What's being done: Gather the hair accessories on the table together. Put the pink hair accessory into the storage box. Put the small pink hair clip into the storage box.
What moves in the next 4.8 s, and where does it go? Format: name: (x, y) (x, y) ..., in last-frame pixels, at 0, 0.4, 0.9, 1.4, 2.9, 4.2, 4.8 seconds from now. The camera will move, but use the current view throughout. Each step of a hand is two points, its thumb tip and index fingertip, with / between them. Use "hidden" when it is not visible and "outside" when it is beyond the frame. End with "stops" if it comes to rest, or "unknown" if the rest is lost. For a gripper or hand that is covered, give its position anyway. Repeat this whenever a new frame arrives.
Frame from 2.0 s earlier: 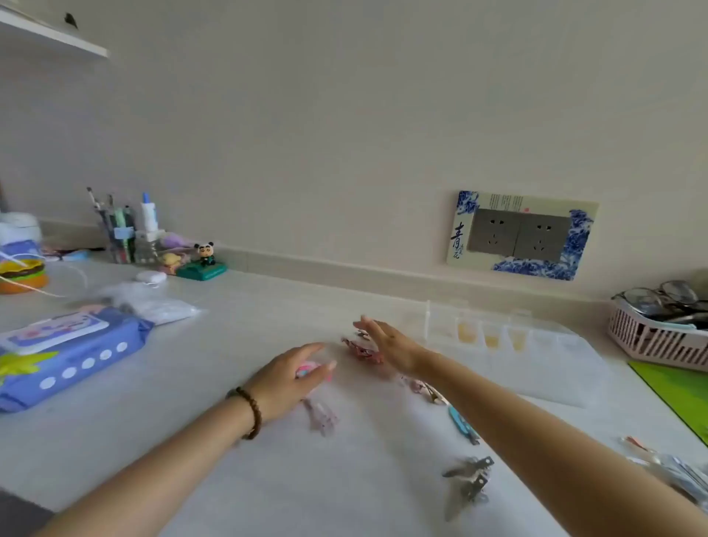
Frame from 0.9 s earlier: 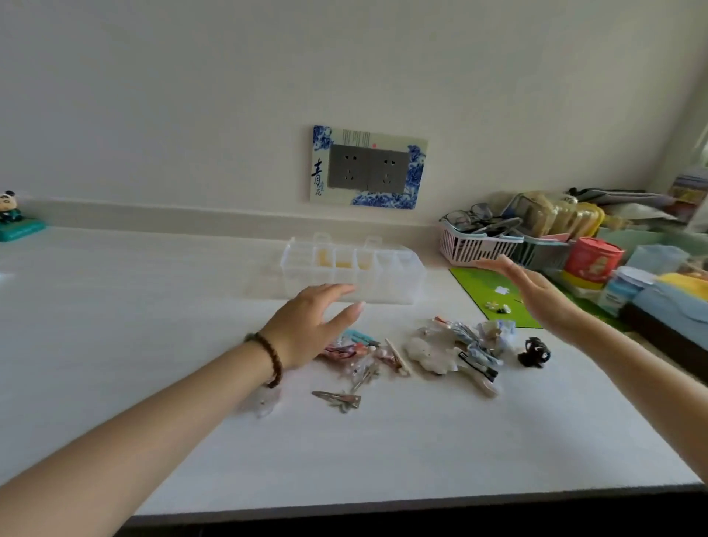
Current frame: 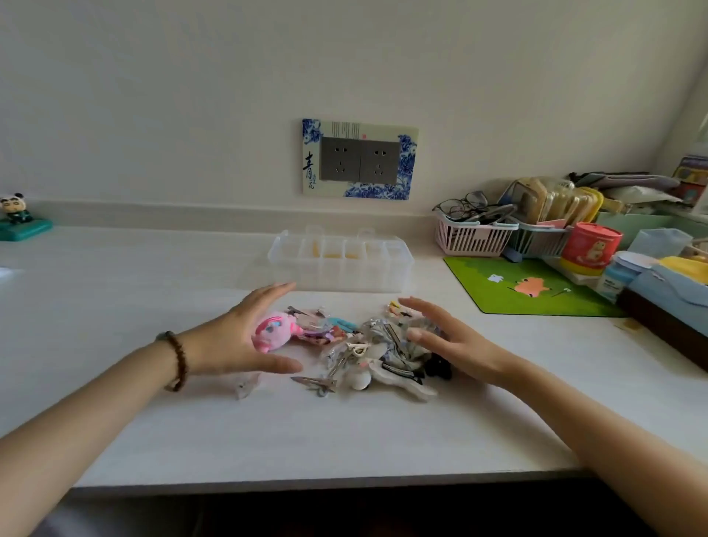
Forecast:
pink plush hair accessory: (274, 331) (313, 330) (307, 329) (303, 326) (286, 255) (266, 263) (266, 263)
pink and purple hair clip: (312, 329) (312, 329) (312, 329) (312, 329) (312, 329) (320, 318) (327, 313)
transparent hair clip with pink decoration: (250, 384) (296, 383) (291, 380) (285, 375) stops
blue and cream fabric bow clip: (393, 338) hidden hidden hidden (373, 343) stops
white plush animal hair clip: (361, 370) (331, 381) (333, 375) (336, 368) stops
white cloud-shaped hair clip: (403, 380) (377, 384) stops
black claw hair clip: (438, 367) (426, 363) (412, 359) (399, 355) stops
left hand: (300, 368)/(302, 282) (339, 360)/(326, 302) (308, 392)/(293, 307) (302, 337)/(300, 317) (289, 244)/(286, 231) (266, 268)/(262, 249) (264, 269)/(264, 250)
right hand: (409, 330)/(394, 300) (347, 330)/(345, 312) (333, 374)/(333, 321) (317, 312)/(328, 321) (315, 234)/(307, 234) (320, 286)/(314, 284) (324, 312)/(315, 308)

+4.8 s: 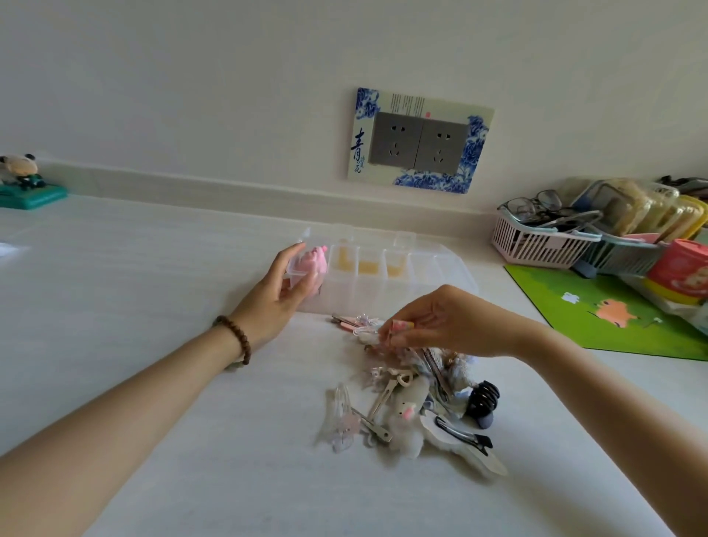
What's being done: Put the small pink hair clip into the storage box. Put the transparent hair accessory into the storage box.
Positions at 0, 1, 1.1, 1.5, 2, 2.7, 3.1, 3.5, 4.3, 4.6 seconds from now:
pink and purple hair clip: (392, 338) (338, 289) stops
small translucent claw clip: (377, 375) (377, 375) (377, 375) (377, 375) (354, 316) hidden hidden hidden hidden hidden
clear and pale blue hair clip: (370, 335) (370, 335) (370, 335) (370, 335) (370, 335) (370, 335) (372, 336) (374, 284) (348, 275) (339, 271)
right hand: (392, 341)/(378, 331) (349, 249)/(352, 248) (366, 284)/(363, 281) (389, 382)/(379, 364) (358, 329)/(367, 330) (354, 290)/(352, 289) (373, 343)/(373, 329) (372, 274)/(366, 281) (341, 274)/(333, 268) (343, 417)/(326, 387)

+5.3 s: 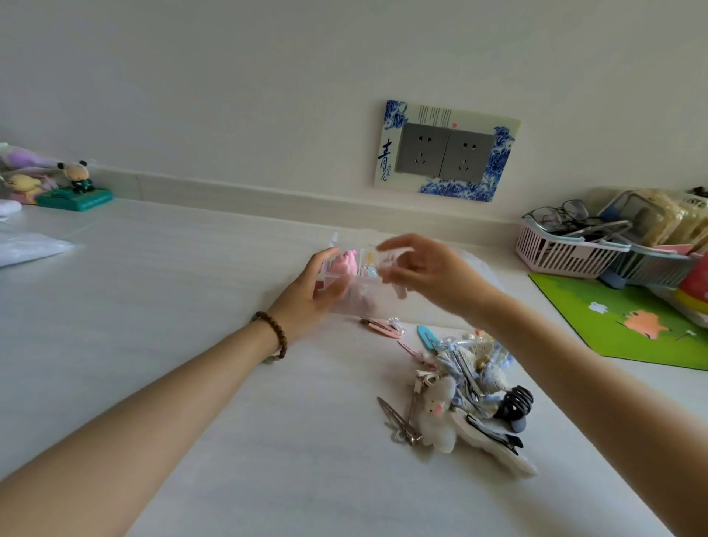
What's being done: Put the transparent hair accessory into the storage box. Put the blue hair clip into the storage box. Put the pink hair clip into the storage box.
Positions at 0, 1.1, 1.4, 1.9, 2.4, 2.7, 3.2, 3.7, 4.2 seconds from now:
transparent hair clip with pink decoration: (389, 269) (371, 268) stops
thin pink hair clip: (413, 352) hidden hidden (410, 357) (391, 254) (370, 266) hidden hidden hidden
right hand: (380, 276)/(376, 258) (402, 360)/(403, 338) (395, 364)/(395, 336) (408, 364)/(415, 352) (399, 247)/(394, 238) (372, 268)/(367, 247) (378, 244)/(365, 261) (384, 241)/(371, 264) (428, 316)/(422, 314)

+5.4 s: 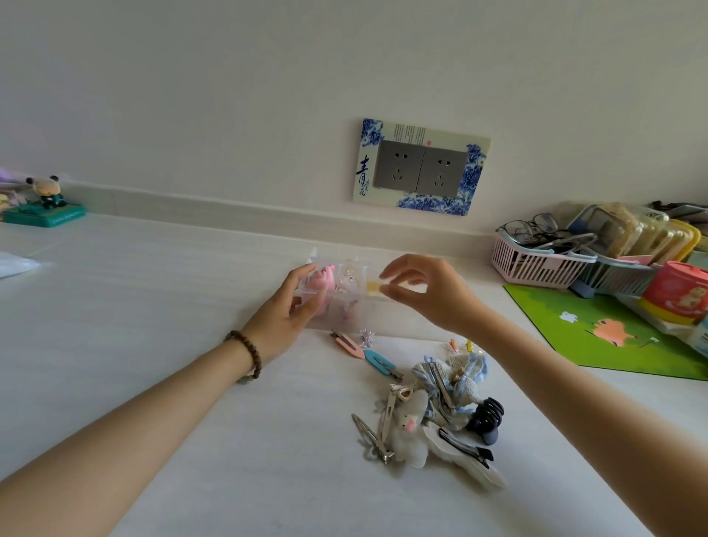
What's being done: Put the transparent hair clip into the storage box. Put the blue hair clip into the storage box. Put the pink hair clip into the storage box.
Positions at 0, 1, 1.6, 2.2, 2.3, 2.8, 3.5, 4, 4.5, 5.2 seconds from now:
teal blue hair clip: (381, 363) (390, 269) (384, 291) (378, 313) (378, 313) (378, 313) (378, 313) (378, 313) (378, 313) hidden
salmon pink hair clip: (347, 344) (347, 344) (346, 343) (375, 270) (383, 270) (381, 291) (381, 291) (381, 291) hidden hidden
small orange hair clip: (452, 345) (452, 345) (452, 345) (452, 345) (452, 345) (452, 345) (452, 345) (452, 345) (452, 345) (427, 346)
left hand: (325, 288)/(320, 263) (325, 289)/(319, 262) (325, 289)/(320, 263) (323, 290)/(319, 264) (324, 291)/(320, 263) (325, 291)/(321, 263) (325, 289)/(319, 263) (326, 291)/(322, 263) (333, 296)/(333, 294) (394, 311)/(397, 295)
right hand: (381, 290)/(380, 282) (391, 265)/(397, 280) (349, 348)/(353, 338) (380, 256)/(381, 270) (384, 257)/(387, 268) (365, 325)/(364, 321) (369, 332)/(370, 323) (387, 273)/(381, 274) (372, 273)/(376, 291) (460, 313)/(455, 341)

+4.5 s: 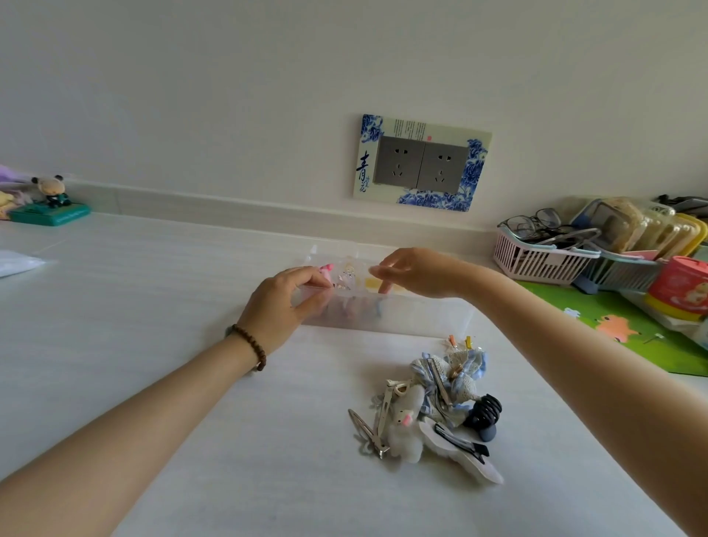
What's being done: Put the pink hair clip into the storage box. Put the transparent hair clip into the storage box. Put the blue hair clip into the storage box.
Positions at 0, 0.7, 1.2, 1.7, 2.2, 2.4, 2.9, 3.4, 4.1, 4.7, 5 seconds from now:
small yellow hair clip: (467, 342) hidden hidden (446, 352) (446, 352) (437, 341) (380, 264) hidden hidden hidden hidden
small orange hair clip: (451, 341) (425, 342) (406, 342) (405, 344) (405, 344) (405, 344) (405, 344) (354, 350) hidden hidden hidden
small blue claw clip: hidden hidden hidden hidden hidden hidden (386, 371) (386, 371) (386, 371) (386, 371) (375, 353)
left hand: (331, 292)/(331, 290) (390, 307)/(394, 291) (397, 370)/(400, 327) (390, 336)/(405, 338) (401, 339)/(411, 338) (367, 341)/(385, 341) (329, 285)/(314, 252) (328, 283)/(325, 256) (328, 287)/(332, 263) (328, 285)/(331, 269) (331, 286)/(334, 273)
right hand: (370, 269)/(375, 287) (457, 309)/(453, 337) (441, 313)/(416, 341) (452, 353)/(442, 345) (446, 355)/(440, 349) (438, 345)/(434, 338) (381, 267)/(378, 260) (356, 351)/(346, 344) (380, 284)/(375, 276) (374, 364)/(372, 352) (370, 364)/(368, 346)

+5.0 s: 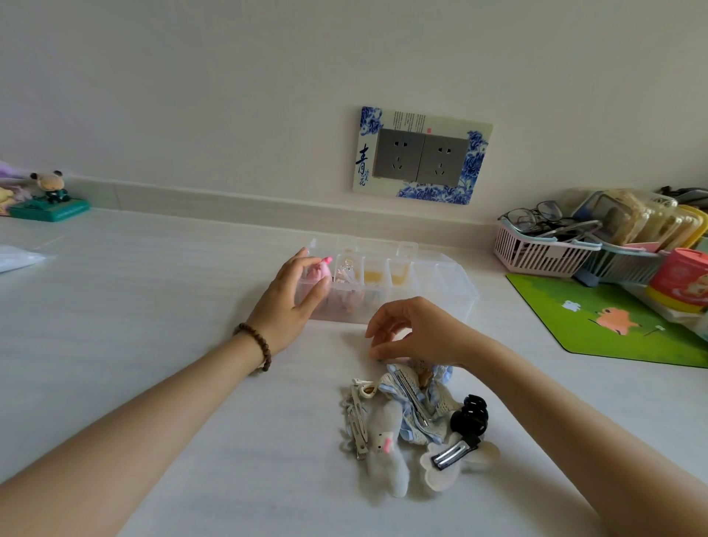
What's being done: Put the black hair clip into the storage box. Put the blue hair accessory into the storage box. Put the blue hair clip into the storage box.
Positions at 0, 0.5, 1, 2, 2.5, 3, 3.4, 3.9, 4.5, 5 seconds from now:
small blue claw clip: (374, 345) (383, 254) (370, 281) stops
blue and cream fabric bow clip: (435, 376) (435, 376) (435, 376) (435, 376) (427, 375) (433, 262) (404, 274) (400, 281) stops
blue and cream fabric bow clip: (412, 400) (412, 400) (412, 400) (412, 400) (412, 400) (412, 400) (412, 400) (412, 400) (406, 387) (428, 292)
right hand: (370, 356)/(367, 339) (379, 254)/(384, 240) (414, 334)/(418, 331) (395, 277)/(397, 275) (421, 361)/(428, 359) (441, 235)/(446, 236) (402, 257)/(410, 255) (408, 268)/(397, 293) (386, 403)/(405, 377) (431, 273)/(420, 282)

